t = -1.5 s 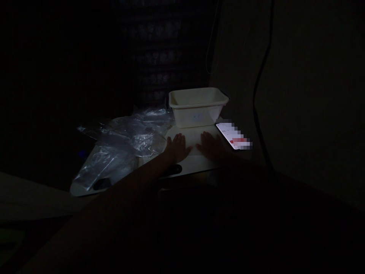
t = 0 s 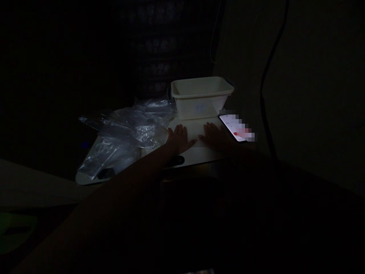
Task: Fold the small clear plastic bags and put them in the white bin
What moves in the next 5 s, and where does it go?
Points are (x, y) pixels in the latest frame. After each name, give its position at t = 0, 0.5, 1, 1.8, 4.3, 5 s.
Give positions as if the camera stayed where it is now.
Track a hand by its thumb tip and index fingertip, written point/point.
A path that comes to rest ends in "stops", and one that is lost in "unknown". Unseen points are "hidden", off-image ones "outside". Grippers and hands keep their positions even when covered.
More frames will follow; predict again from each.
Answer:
right hand: (201, 138)/(203, 127) (201, 139)/(201, 129) (207, 135)/(201, 128) (206, 133)/(200, 127) (206, 128)/(206, 128) (208, 129)/(206, 127)

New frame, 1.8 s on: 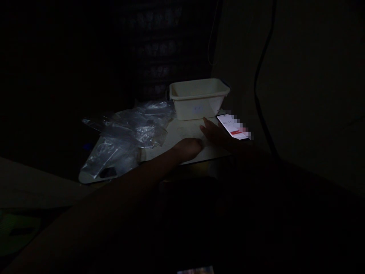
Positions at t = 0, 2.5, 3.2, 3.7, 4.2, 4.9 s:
left hand: (201, 148)/(199, 150) (177, 134)/(178, 130) (177, 136)/(180, 134) (180, 133)/(178, 128) (181, 136)/(178, 130) (187, 143)/(184, 134)

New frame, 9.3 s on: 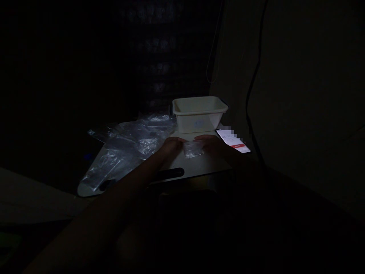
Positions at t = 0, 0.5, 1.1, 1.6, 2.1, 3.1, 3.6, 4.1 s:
left hand: (181, 145)/(185, 142) (190, 152)/(188, 142) (192, 156)/(191, 146) (192, 154)/(190, 145) (189, 148)/(190, 147) (186, 146)/(186, 148) (185, 147)/(187, 144) (188, 150)/(189, 140)
right hand: (199, 145)/(194, 141) (196, 144)/(192, 140) (190, 155)/(189, 147) (192, 154)/(192, 146) unknown

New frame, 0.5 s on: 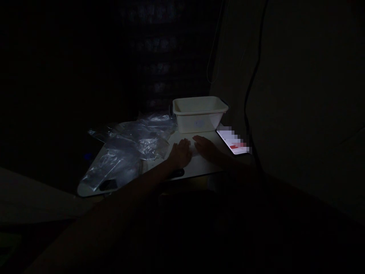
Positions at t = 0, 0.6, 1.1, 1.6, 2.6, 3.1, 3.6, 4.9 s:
right hand: (196, 144)/(191, 140) (190, 155)/(189, 147) (192, 154)/(192, 146) unknown

